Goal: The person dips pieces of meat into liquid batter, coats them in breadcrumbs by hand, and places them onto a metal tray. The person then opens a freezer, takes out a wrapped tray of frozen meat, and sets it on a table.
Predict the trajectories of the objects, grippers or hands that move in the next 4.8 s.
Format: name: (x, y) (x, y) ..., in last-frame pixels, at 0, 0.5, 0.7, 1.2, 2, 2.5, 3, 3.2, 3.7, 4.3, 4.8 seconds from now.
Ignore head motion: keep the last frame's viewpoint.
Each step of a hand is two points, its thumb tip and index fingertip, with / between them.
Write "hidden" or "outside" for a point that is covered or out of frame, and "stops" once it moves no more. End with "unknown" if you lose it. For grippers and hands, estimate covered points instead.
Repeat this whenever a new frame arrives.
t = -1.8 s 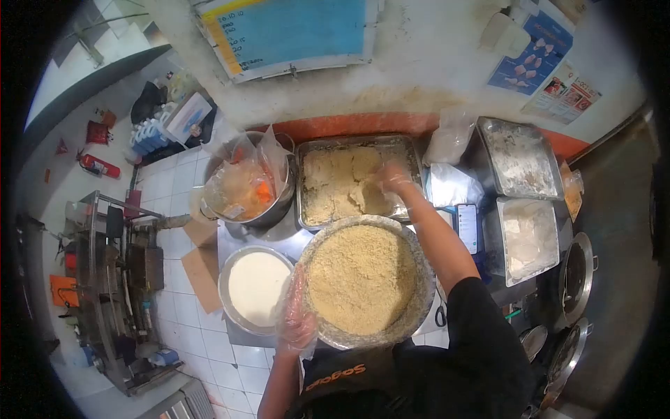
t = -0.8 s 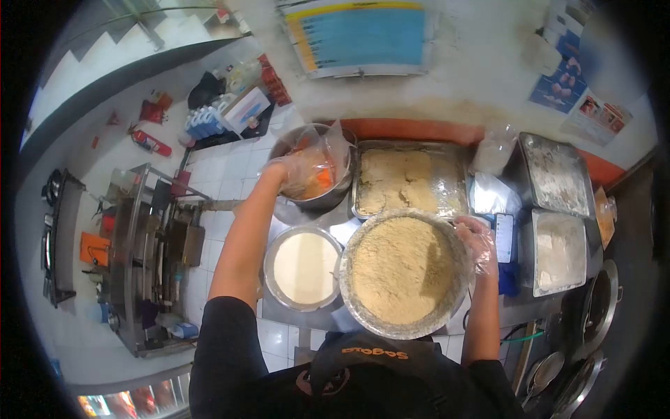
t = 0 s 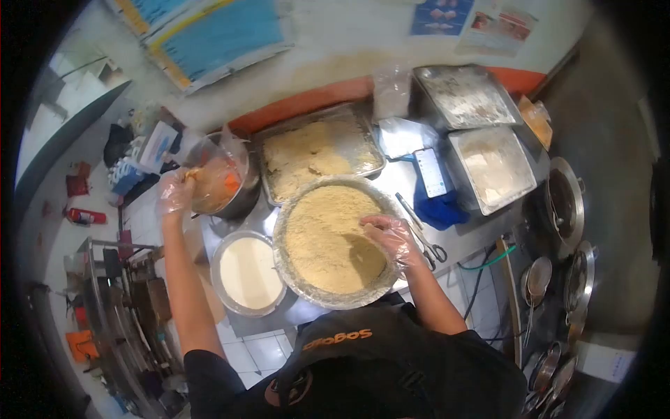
large meat fillet: (193, 176) (301, 225) (320, 234) (323, 227) (322, 233) (317, 227) (315, 224) (319, 230) (322, 229) (242, 267) (258, 276)
left hand: (195, 178)/(193, 173) (282, 224)/(283, 217) (306, 239)/(305, 230) (320, 246)/(307, 227) (304, 244)/(300, 234) (303, 236)/(304, 222) (310, 242)/(302, 226) (314, 245)/(309, 233) (304, 245)/(303, 239) (205, 308)/(203, 309) (223, 353)/(217, 352)
right hand: (368, 229)/(365, 222) (307, 245)/(304, 225) (318, 233)/(317, 226) (326, 235)/(335, 223) (334, 249)/(340, 236) (317, 252)/(314, 232) (315, 236)/(310, 222) (318, 237)/(312, 227) (329, 225)/(325, 216) (223, 274)/(226, 270) (252, 291)/(256, 285)

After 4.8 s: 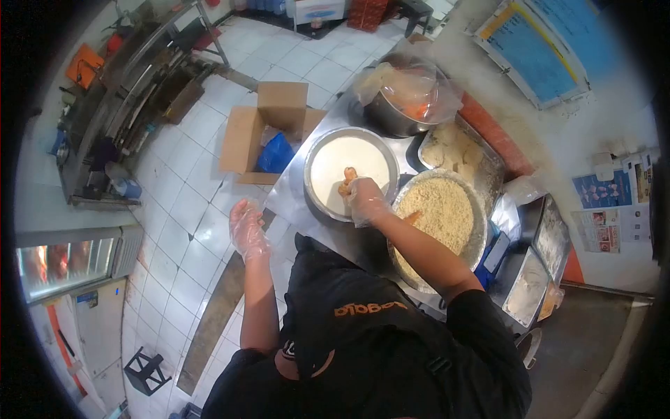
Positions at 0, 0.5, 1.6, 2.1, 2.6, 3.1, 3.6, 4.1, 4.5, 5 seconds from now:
large meat fillet: (348, 183) (335, 188) (362, 163) (352, 167) (422, 181) (439, 210) stops
small meat scrap: (412, 218) (412, 218) (412, 218) (412, 218) (412, 218) (412, 218) (415, 214) (349, 179) (364, 185) (402, 191)
left hand: (254, 209)/(246, 200) (246, 196)/(238, 190) (261, 183)/(253, 177) (268, 183)/(259, 175) (306, 183)/(300, 174) (395, 210)/(396, 198) (416, 225)/(415, 221) (347, 182)/(345, 180) (368, 183)/(360, 184) (416, 194)/(417, 190)
right hand: (343, 190)/(348, 189) (338, 190)/(343, 189) (363, 153)/(369, 154) (357, 158)/(361, 156) (439, 177)/(441, 177) (465, 237)/(468, 233) (442, 247)/(446, 243) (450, 252)/(454, 247) (455, 252)/(457, 248) (457, 254)/(459, 251)

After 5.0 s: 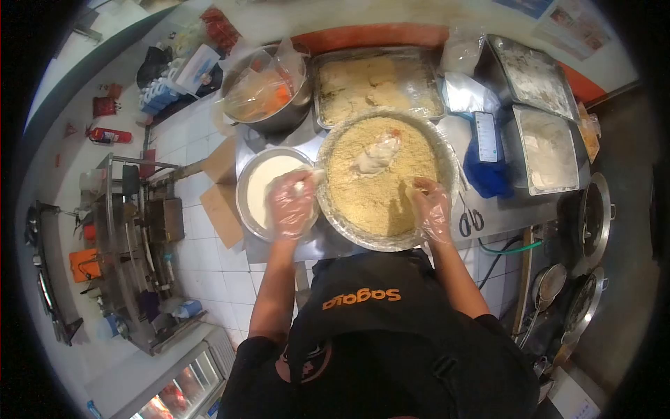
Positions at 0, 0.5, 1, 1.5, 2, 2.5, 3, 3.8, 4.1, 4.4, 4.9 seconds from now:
left hand: (308, 181)/(307, 176) (365, 142)/(365, 142) (375, 212)/(370, 199) (375, 216)/(368, 209) (369, 199)/(351, 186) (366, 187)/(365, 168) (367, 175)/(373, 151) (374, 170)/(382, 149) (355, 171)/(353, 145) (351, 175)/(345, 159) (375, 172)/(381, 148)
right hand: (411, 190)/(418, 182) (419, 194)/(426, 185) (385, 202)/(390, 192) (386, 196)/(395, 189) (402, 195)/(408, 179) (408, 172)/(402, 163) (381, 166)/(378, 136) (397, 161)/(391, 134) (405, 169)/(413, 146) (393, 182)/(397, 180) (382, 160)/(393, 132)

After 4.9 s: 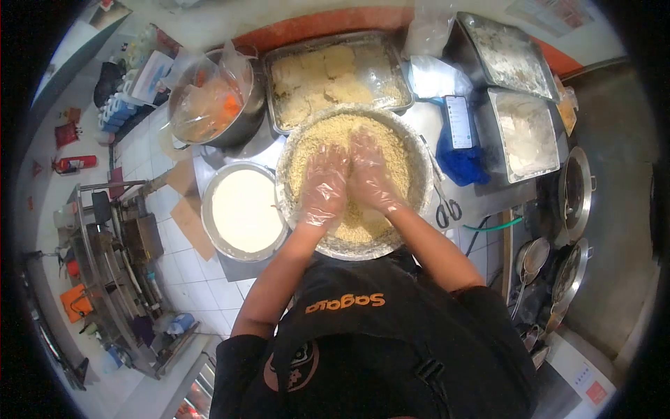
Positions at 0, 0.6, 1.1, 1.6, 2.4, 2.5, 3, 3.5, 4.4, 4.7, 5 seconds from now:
large meat fillet: hidden hidden hidden hidden (369, 142) (366, 148) (341, 178) hidden hidden hidden hidden
left hand: (341, 181)/(344, 153) (339, 185)/(335, 156) (338, 207)/(344, 184) (318, 222)/(337, 187) (306, 231)/(309, 201) (310, 228)/(302, 199) (348, 213)/(345, 212) (334, 212)/(334, 211) (342, 196)/(341, 167) (339, 203)/(340, 174) (346, 205)/(348, 178)
right hand: (347, 165)/(357, 133) (335, 150)/(353, 119) (331, 145)/(348, 115) (353, 153)/(369, 149) (373, 145)/(386, 137) (353, 159)/(373, 150) (360, 206)/(370, 200) (376, 191)/(380, 187) (344, 176)/(352, 139) (334, 171)/(351, 144) (348, 155)/(368, 132)

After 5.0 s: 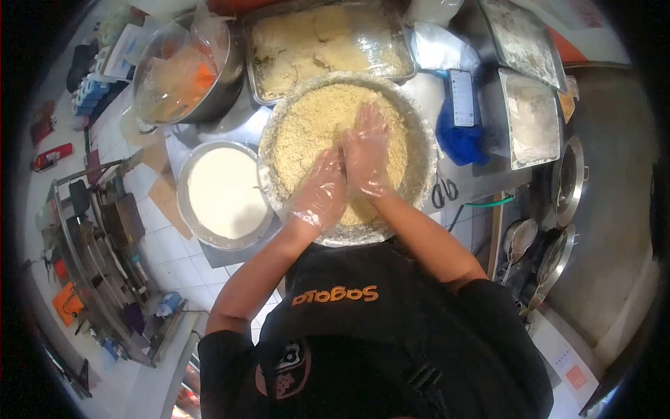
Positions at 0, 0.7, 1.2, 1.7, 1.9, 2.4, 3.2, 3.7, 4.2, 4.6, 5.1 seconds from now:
large meat fillet: hidden hidden (323, 185) (337, 189) (337, 174) (346, 153) hidden hidden hidden (362, 154) (358, 155)
left hand: (340, 188)/(342, 158) (323, 201)/(325, 173) (282, 205)/(266, 169) (275, 213)/(261, 179) (287, 218)/(263, 177) (352, 199)/(354, 196) (349, 174)/(348, 140) (348, 174)/(352, 142) (344, 187)/(357, 157) (318, 205)/(316, 156) (293, 212)/(290, 171)
right hand: (345, 133)/(367, 106) (331, 163)/(351, 130) (315, 185)/(328, 169) (342, 180)/(357, 172) (346, 161)/(357, 140) (356, 194)/(362, 191) (352, 156)/(353, 119) (339, 165)/(357, 117) (384, 143)/(390, 113) (370, 147)/(374, 140) (366, 161)/(378, 141)

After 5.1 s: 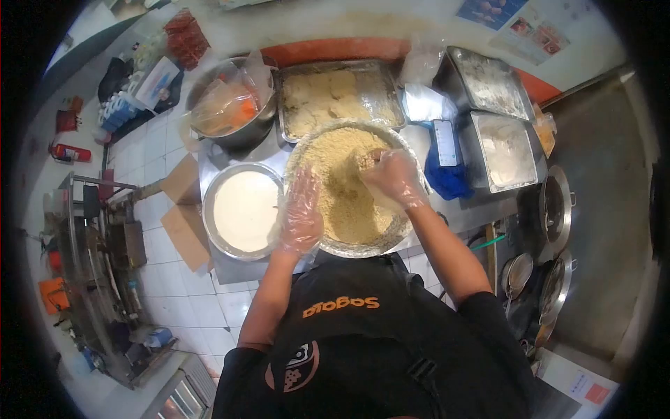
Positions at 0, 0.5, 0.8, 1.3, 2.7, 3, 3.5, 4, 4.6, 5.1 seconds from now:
large meat fillet: (362, 171) (368, 156) (381, 107) (377, 80) (363, 81) stops
left hand: (310, 213)/(314, 172) (313, 218)/(318, 181) (320, 219)/(333, 198) (346, 229)/(352, 222) (347, 222)/(352, 204) (347, 222)/(356, 203) (343, 217)/(352, 189) (204, 101)/(201, 94) (246, 109)/(239, 96) (224, 122)/(219, 111)
right hand: (368, 174)/(376, 163) (382, 159)/(383, 140) (402, 104)/(398, 90) (384, 75)/(383, 68) (357, 81)/(360, 74) (354, 96)/(359, 97) (373, 84)/(370, 76) (376, 182)/(367, 173) (407, 193)/(397, 182) (402, 192)/(393, 185)

